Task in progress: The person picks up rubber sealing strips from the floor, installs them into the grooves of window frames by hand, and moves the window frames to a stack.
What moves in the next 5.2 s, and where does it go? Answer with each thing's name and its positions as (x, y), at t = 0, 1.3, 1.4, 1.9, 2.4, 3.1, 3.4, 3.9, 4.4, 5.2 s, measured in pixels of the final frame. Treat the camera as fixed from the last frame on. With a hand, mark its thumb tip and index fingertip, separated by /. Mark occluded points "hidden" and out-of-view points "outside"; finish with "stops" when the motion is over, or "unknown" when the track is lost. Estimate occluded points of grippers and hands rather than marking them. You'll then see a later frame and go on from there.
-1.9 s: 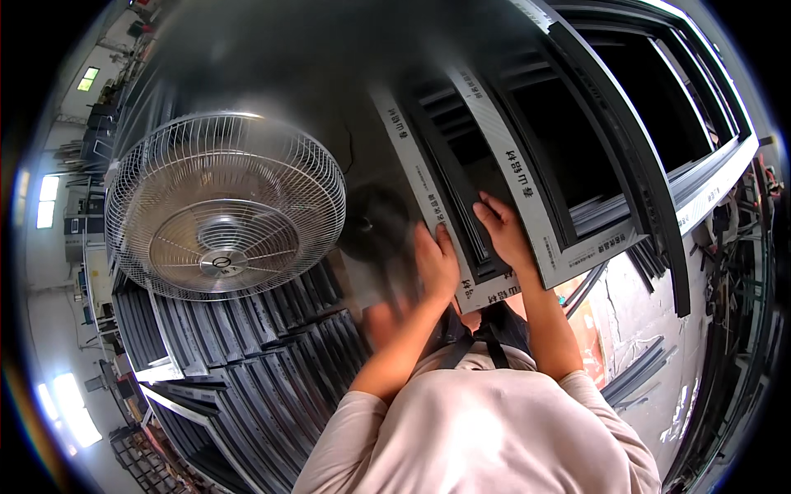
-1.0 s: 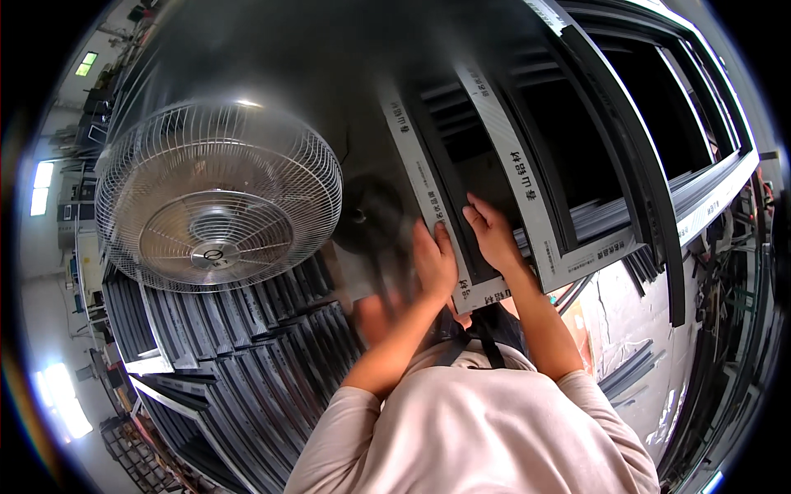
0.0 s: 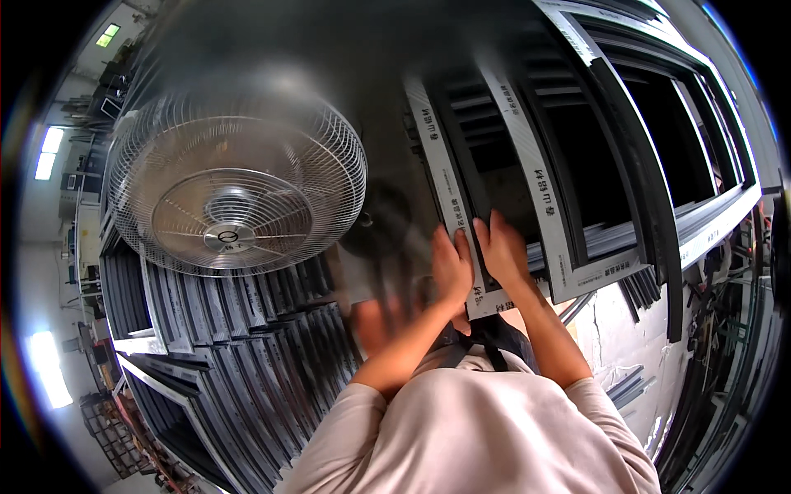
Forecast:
black sealing strip: (467, 179) (473, 209) (473, 211) (474, 206) (465, 192) (467, 184) (470, 179) (474, 182) (474, 183) (478, 191)
left hand: (460, 233)/(453, 228) (477, 224)/(446, 218) (478, 224)/(446, 217) (467, 214)/(445, 210) (460, 215)/(451, 219) (469, 142)/(418, 118) (469, 135)/(418, 115) stops
right hand: (476, 221)/(488, 225) (482, 235)/(489, 233) (484, 235)/(491, 233) (475, 240)/(485, 233) (503, 234)/(513, 237) (486, 239)/(505, 219) (487, 243)/(504, 224) (477, 246)/(489, 234) (478, 244)/(492, 236) (479, 231)/(490, 236)

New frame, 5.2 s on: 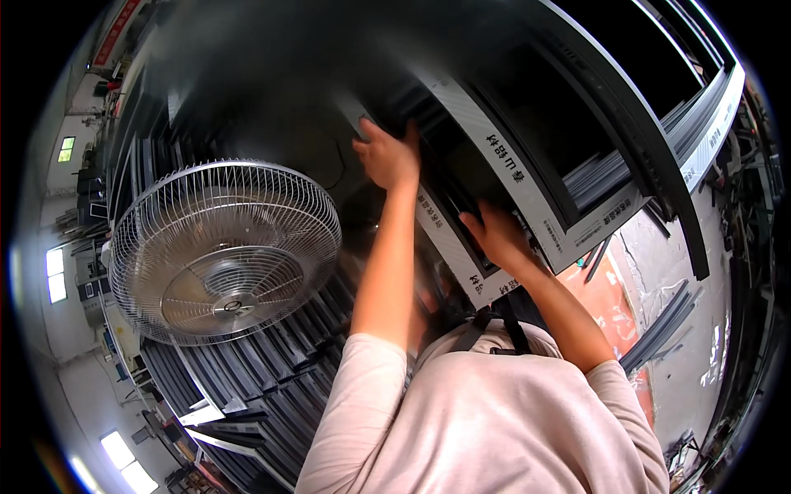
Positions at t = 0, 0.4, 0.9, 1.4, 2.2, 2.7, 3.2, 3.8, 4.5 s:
black sealing strip: (514, 133) (514, 133) (514, 133) (514, 133) (514, 133) (514, 133) (514, 133) (486, 100) (480, 92)
left hand: (412, 124)/(361, 121) (410, 120)/(360, 123) (416, 122)/(362, 123) (414, 131)/(365, 122) (403, 125)/(364, 121) (415, 128)/(371, 121) (421, 121)/(388, 106) (458, 66)/(438, 53) (451, 70)/(445, 49)
right hand: (462, 214)/(477, 213) (471, 209)/(487, 212) (459, 213)/(470, 210) (456, 216)/(462, 220) (456, 228)/(465, 209) (459, 259)/(477, 210) (556, 201)/(562, 170) (524, 157)/(538, 159) (532, 158)/(546, 160)

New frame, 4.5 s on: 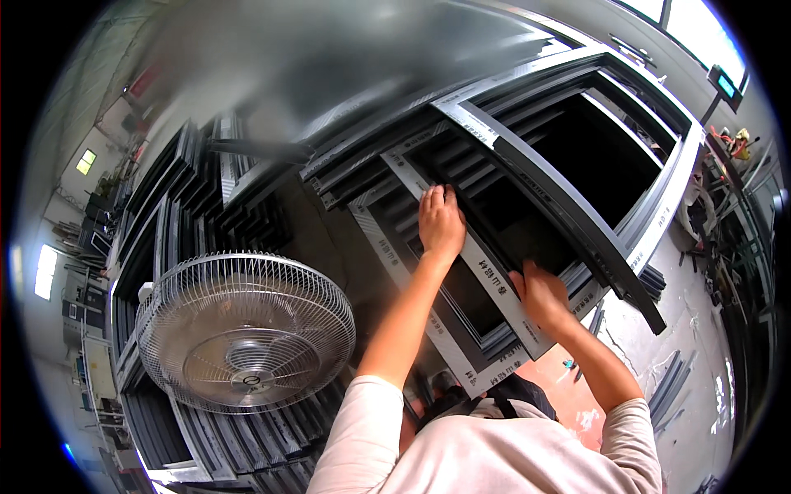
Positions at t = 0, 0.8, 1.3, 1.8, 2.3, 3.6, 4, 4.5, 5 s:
long dark sealing strip: (588, 222) (588, 222) (588, 222) (602, 180) (389, 345) (417, 360) (426, 363) (435, 352) (601, 198)
black sealing strip: (476, 226) (481, 230) (485, 237) (489, 244) (493, 246) (503, 249) (504, 248) (507, 248) (511, 230)
left hand: (454, 206)/(451, 188) (458, 202)/(452, 184) (458, 202)/(451, 183) (502, 242)/(496, 215) (498, 241)/(491, 219) (527, 228)/(511, 224) (525, 227)/(512, 224) (525, 229)/(508, 226) (540, 206)/(522, 215)
right hand: (515, 275)/(526, 275) (517, 267)/(528, 267) (551, 275)/(560, 261) (624, 235)/(639, 239) (422, 345)/(421, 328) (452, 345)/(458, 335) (457, 338)/(465, 326) (476, 332)/(485, 325) (558, 268)/(568, 255)

